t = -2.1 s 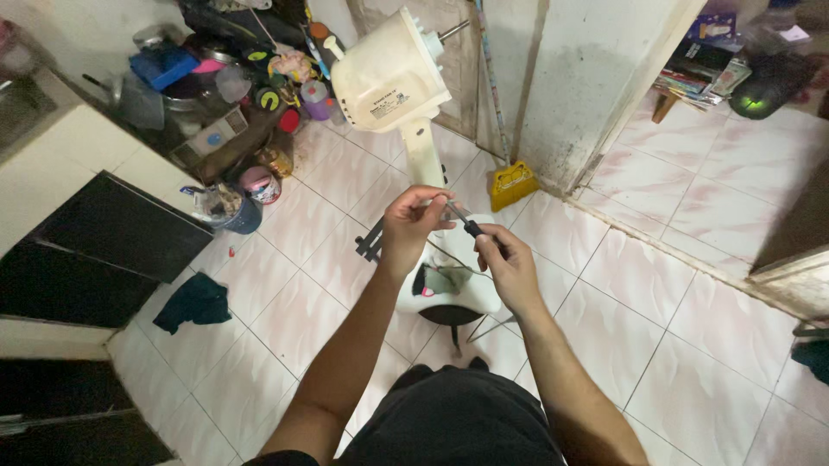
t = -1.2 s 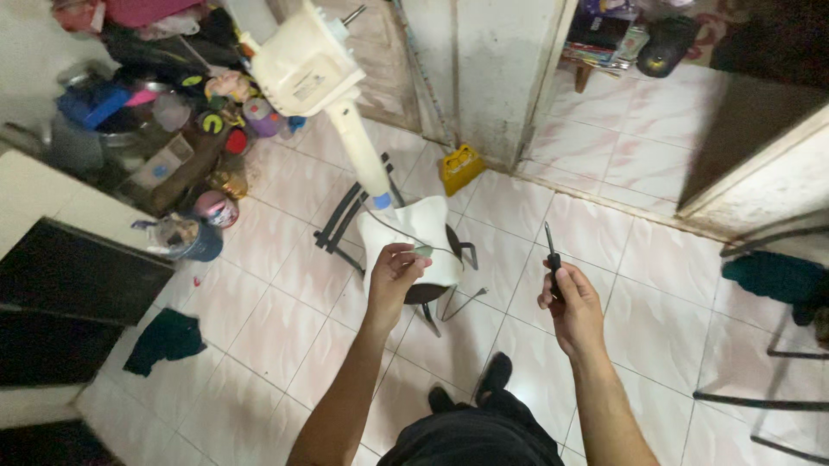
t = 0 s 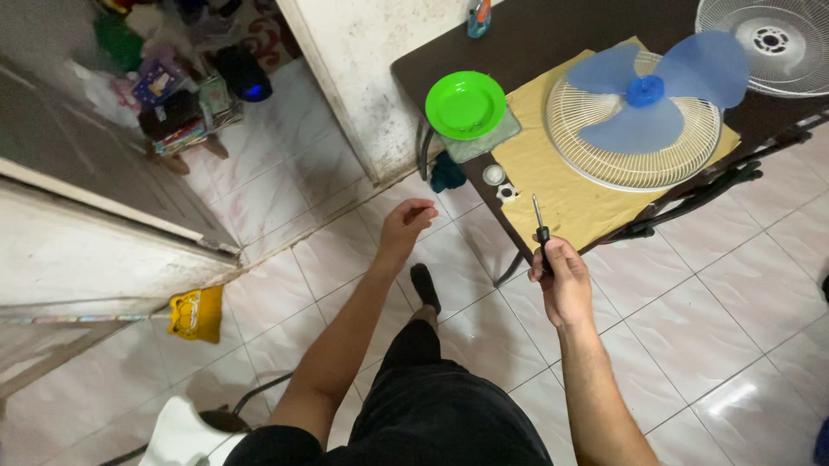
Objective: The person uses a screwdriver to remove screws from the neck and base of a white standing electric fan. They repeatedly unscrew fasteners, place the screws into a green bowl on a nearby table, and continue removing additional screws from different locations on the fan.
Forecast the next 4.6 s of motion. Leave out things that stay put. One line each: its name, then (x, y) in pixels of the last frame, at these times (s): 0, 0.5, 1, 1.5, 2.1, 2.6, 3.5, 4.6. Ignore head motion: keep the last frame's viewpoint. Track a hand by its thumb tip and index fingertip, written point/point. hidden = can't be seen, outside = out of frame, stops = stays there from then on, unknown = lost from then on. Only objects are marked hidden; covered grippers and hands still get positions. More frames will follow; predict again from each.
black-handled screwdriver: (543, 236) (535, 139) (525, 141) (454, 191) (268, 372) outside outside outside
white standing electric fan: (181, 438) (181, 438) (181, 438) (181, 438) (181, 438) (181, 438) outside outside
left hand: (431, 211)/(432, 205) (454, 122)/(450, 119) (455, 137)/(452, 128) (336, 236)/(336, 229) outside outside outside outside
right hand: (554, 243)/(537, 240) (543, 147)/(530, 145) (532, 148)/(520, 148) (464, 192)/(452, 199) (279, 366)/(268, 380) outside outside outside

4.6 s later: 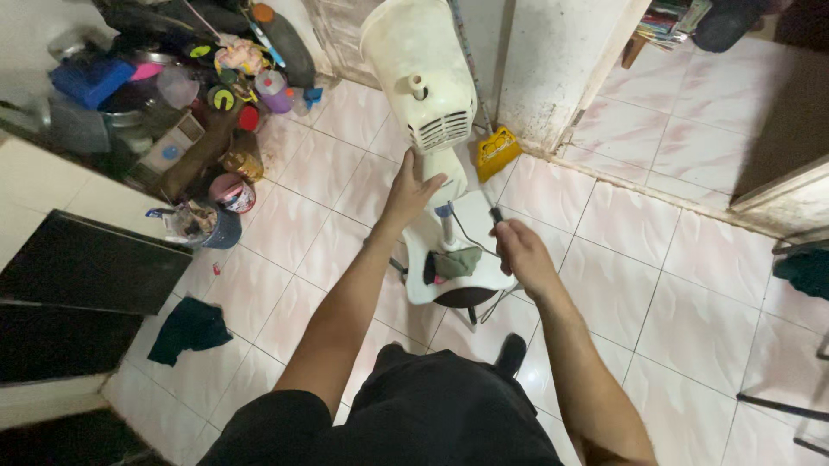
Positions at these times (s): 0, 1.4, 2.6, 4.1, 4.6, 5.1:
black-handled screwdriver: (496, 215) (446, 156) (444, 159) (444, 159) (444, 160) (459, 165)
white standing electric fan: (440, 162) (427, 149) (416, 150) stops
left hand: (445, 176)/(421, 141) (436, 181)/(406, 147) (433, 188)/(400, 152) stops
right hand: (507, 219)/(496, 229) (451, 167)/(460, 165) (442, 158)/(454, 167) (452, 170)/(459, 164) (453, 161)/(462, 166) (466, 168)/(466, 163)

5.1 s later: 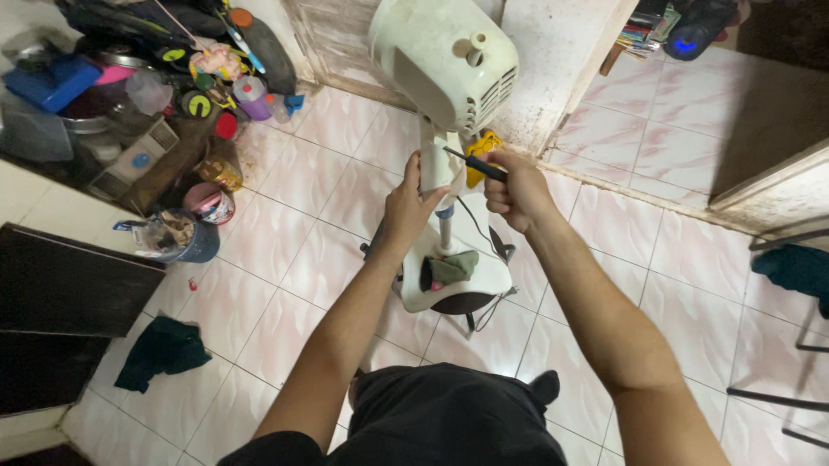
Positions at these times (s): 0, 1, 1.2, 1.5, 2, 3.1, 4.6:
right hand: (483, 166)/(483, 161) (477, 179)/(476, 162) (486, 147)/(480, 172) (478, 154)/(485, 161) (486, 149)/(481, 182) (470, 169)/(485, 169) (481, 155)/(482, 185)

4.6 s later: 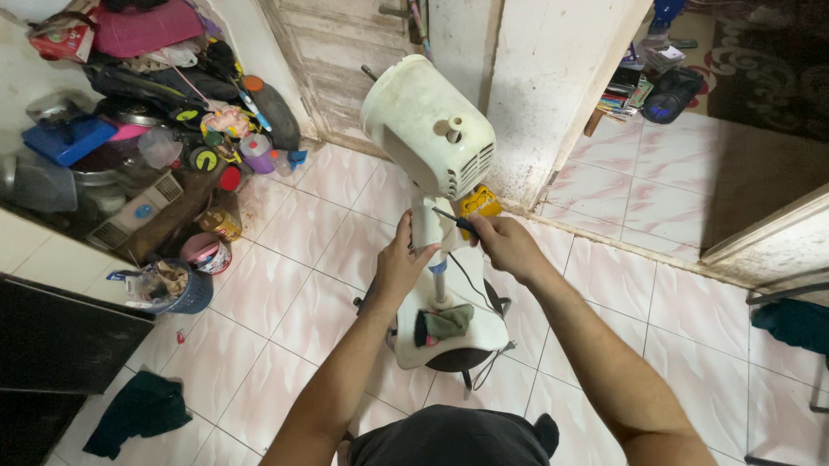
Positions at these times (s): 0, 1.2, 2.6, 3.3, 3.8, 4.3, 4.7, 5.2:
left hand: (439, 245)/(408, 208) (439, 245)/(408, 209) (436, 221)/(416, 204) (430, 211)/(409, 192) (432, 210)/(412, 193) (430, 208)/(410, 192) stops
right hand: (474, 216)/(475, 243) (463, 223)/(472, 227) (468, 225)/(479, 226) (460, 222)/(474, 227) (460, 218)/(479, 230) (458, 223)/(474, 212) (460, 228)/(474, 225) (450, 233)/(469, 229)

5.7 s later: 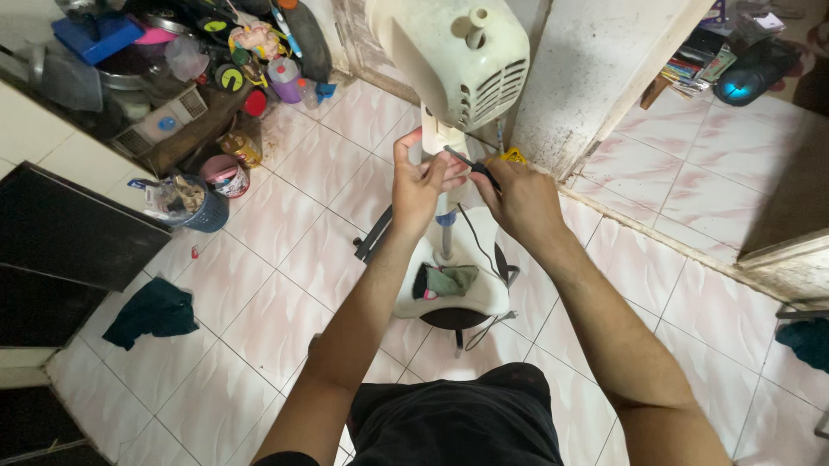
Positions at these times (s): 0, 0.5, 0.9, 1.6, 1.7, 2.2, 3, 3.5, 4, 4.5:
black-handled screwdriver: (475, 167) (477, 165) (483, 164) (478, 167) (483, 172) (481, 173) (476, 173) (499, 193) (488, 181) (493, 164)
left hand: (443, 155)/(425, 134) (446, 155)/(431, 138) (451, 158)/(438, 139) (449, 161)/(436, 140) (448, 161)/(436, 141) (454, 164)/(435, 141) (463, 164)/(435, 142) (444, 173)/(429, 144) (456, 186)/(437, 147) (455, 186)/(438, 149)
right hand: (471, 179)/(486, 168) (472, 175)/(489, 172) (495, 175)/(494, 165) (486, 164)/(488, 188) (491, 166)/(490, 196) (474, 180)/(491, 179) (477, 187)/(485, 174) (507, 202)/(504, 205) (499, 191)/(501, 184) (503, 174)/(506, 161)

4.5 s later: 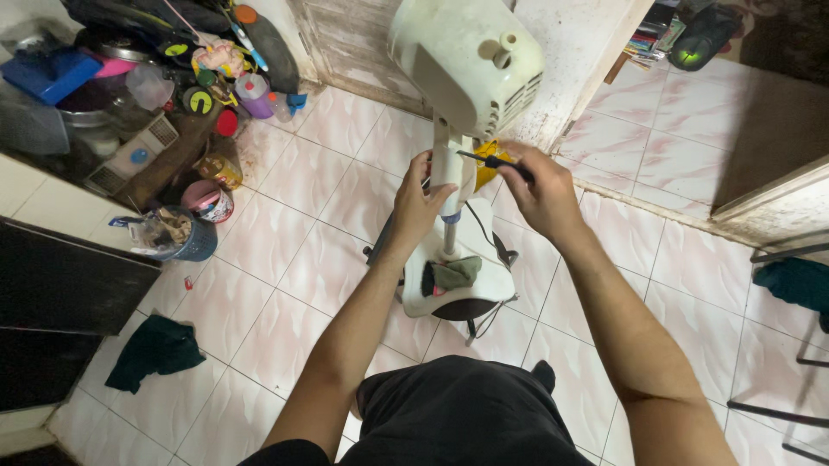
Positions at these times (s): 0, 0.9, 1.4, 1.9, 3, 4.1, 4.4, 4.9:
left hand: (454, 186)/(433, 152) (453, 186)/(430, 149) (452, 187)/(430, 151) (446, 180)/(416, 147) (460, 161)/(469, 164) (449, 178)/(432, 149) stops
right hand: (505, 171)/(506, 157) (493, 177)/(495, 173) (493, 170)/(499, 170) (494, 166)/(498, 177) (478, 185)/(485, 174) (475, 183)/(493, 178) stops

